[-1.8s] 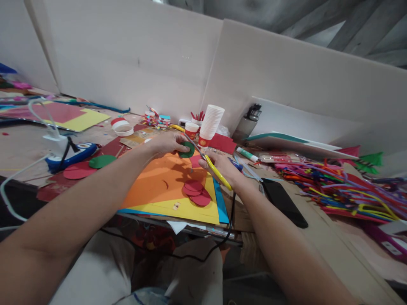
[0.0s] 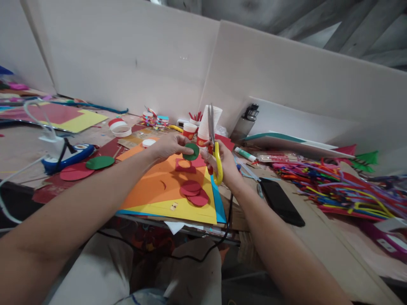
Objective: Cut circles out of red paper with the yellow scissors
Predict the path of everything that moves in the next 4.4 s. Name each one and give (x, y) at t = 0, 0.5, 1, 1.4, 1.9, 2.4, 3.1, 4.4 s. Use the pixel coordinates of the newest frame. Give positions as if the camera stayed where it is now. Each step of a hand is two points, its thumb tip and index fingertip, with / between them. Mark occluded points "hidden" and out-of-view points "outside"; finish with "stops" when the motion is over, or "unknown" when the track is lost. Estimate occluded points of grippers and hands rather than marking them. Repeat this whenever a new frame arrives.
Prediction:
yellow-handled scissors: (214, 151) (226, 149) (222, 149) (218, 150) (207, 156) (207, 157) (209, 155) hidden
green circle template: (191, 151) (202, 145) (199, 147) (196, 150) (189, 138) (188, 139) (185, 138) (176, 133)
left hand: (194, 153)/(193, 150) (200, 135)/(202, 145) (205, 144)/(204, 142) (204, 150)/(200, 149) (196, 134)/(191, 135) (195, 135)/(192, 135) (191, 134)/(187, 135) (180, 128)/(175, 129)
right hand: (200, 150)/(206, 150) (209, 146)/(216, 143) (205, 148)/(214, 143) (201, 151)/(208, 143) (197, 154)/(199, 156) (197, 153)/(200, 158) (200, 154)/(201, 155) (192, 164)/(189, 165)

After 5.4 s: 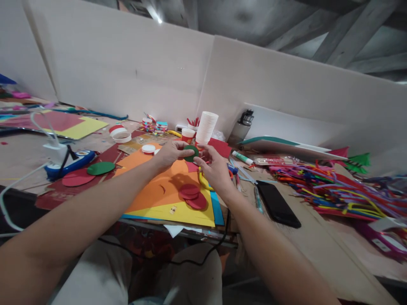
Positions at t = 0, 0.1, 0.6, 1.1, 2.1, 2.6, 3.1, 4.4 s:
yellow-handled scissors: (203, 177) (203, 177) (203, 177) (203, 177) (203, 177) (203, 177) (204, 173) (216, 154)
red paper circle: hidden hidden hidden hidden (195, 166) (191, 180) (187, 189) (187, 189)
red paper piece: (192, 167) (192, 167) (192, 167) (192, 167) (192, 167) (192, 167) (192, 167) (203, 157)
left hand: (195, 152)/(193, 152) (197, 155)/(194, 155) (193, 142)/(193, 153) (197, 155)/(196, 157) (198, 156)/(194, 157) (187, 144)/(183, 148) (189, 154)/(184, 156) (193, 164)/(189, 156)
right hand: (195, 158)/(196, 147) (193, 160)/(193, 150) (197, 159)/(201, 154) (197, 160)/(200, 153) (197, 158)/(202, 165) (192, 176)/(201, 181) (206, 175)/(209, 169) (212, 154)/(215, 152)

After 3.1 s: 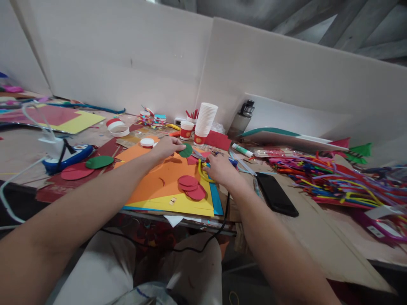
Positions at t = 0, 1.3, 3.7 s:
yellow-handled scissors: (204, 165) (215, 146) (222, 142)
green circle template: (186, 150) (191, 154) (196, 142)
red paper piece: (193, 160) (202, 149) (202, 135)
left hand: (189, 147)/(183, 149) (193, 156)/(188, 149) (200, 140)/(198, 136)
right hand: (206, 167)/(209, 161) (211, 146)/(214, 144) (206, 139)/(214, 138)

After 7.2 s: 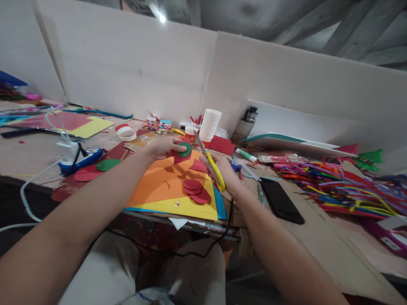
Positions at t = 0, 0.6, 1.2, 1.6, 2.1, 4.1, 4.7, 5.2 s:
yellow-handled scissors: (209, 158) (222, 149) (227, 149) (227, 149) (226, 149) hidden (209, 154) (209, 155)
green circle template: (184, 150) (200, 155) (203, 152) (204, 152) (203, 152) (192, 137) (193, 140) (192, 140)
red paper piece: (181, 155) (198, 157) (202, 154) (203, 154) (202, 154) (190, 136) stops
left hand: (189, 151)/(188, 148) (203, 152)/(203, 150) (206, 152)/(207, 151) (205, 150)/(207, 150) (207, 152)/(206, 151) (195, 135)/(193, 132) (197, 137)/(194, 135) (196, 138)/(194, 135)
right hand: (198, 155)/(202, 161) (206, 153)/(216, 146) (212, 150)/(221, 145) (210, 152)/(221, 145) (208, 152)/(221, 145) unknown

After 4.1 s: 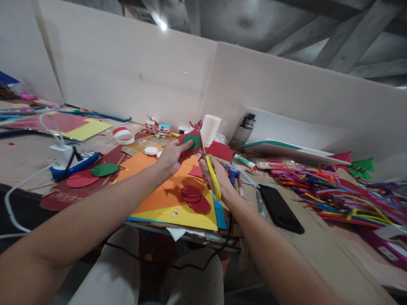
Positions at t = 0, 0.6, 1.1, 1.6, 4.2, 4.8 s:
green circle template: (191, 142) (193, 146) (191, 146) (190, 146) (187, 151) (182, 154)
red paper piece: (189, 141) (190, 144) (189, 144) (187, 145) (184, 150) (179, 152)
left hand: (195, 141)/(192, 138) (197, 143)/(194, 141) (196, 144)/(194, 140) (194, 145)/(193, 142) (191, 152)/(191, 150) (186, 155)/(188, 152)

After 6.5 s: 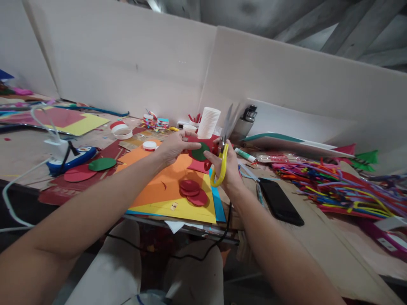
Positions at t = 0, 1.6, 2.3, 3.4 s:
yellow-handled scissors: (223, 150) (207, 154) stops
green circle template: (201, 152) (190, 139) (190, 140) (190, 143)
red paper piece: (203, 147) (187, 135) (188, 136) (189, 139)
left hand: (203, 147)/(199, 140) (195, 135)/(190, 134) (195, 136)/(190, 136) (197, 141)/(192, 139)
right hand: (204, 151)/(214, 144) (198, 153)/(199, 158) (197, 153)/(200, 159) (199, 154)/(204, 162)

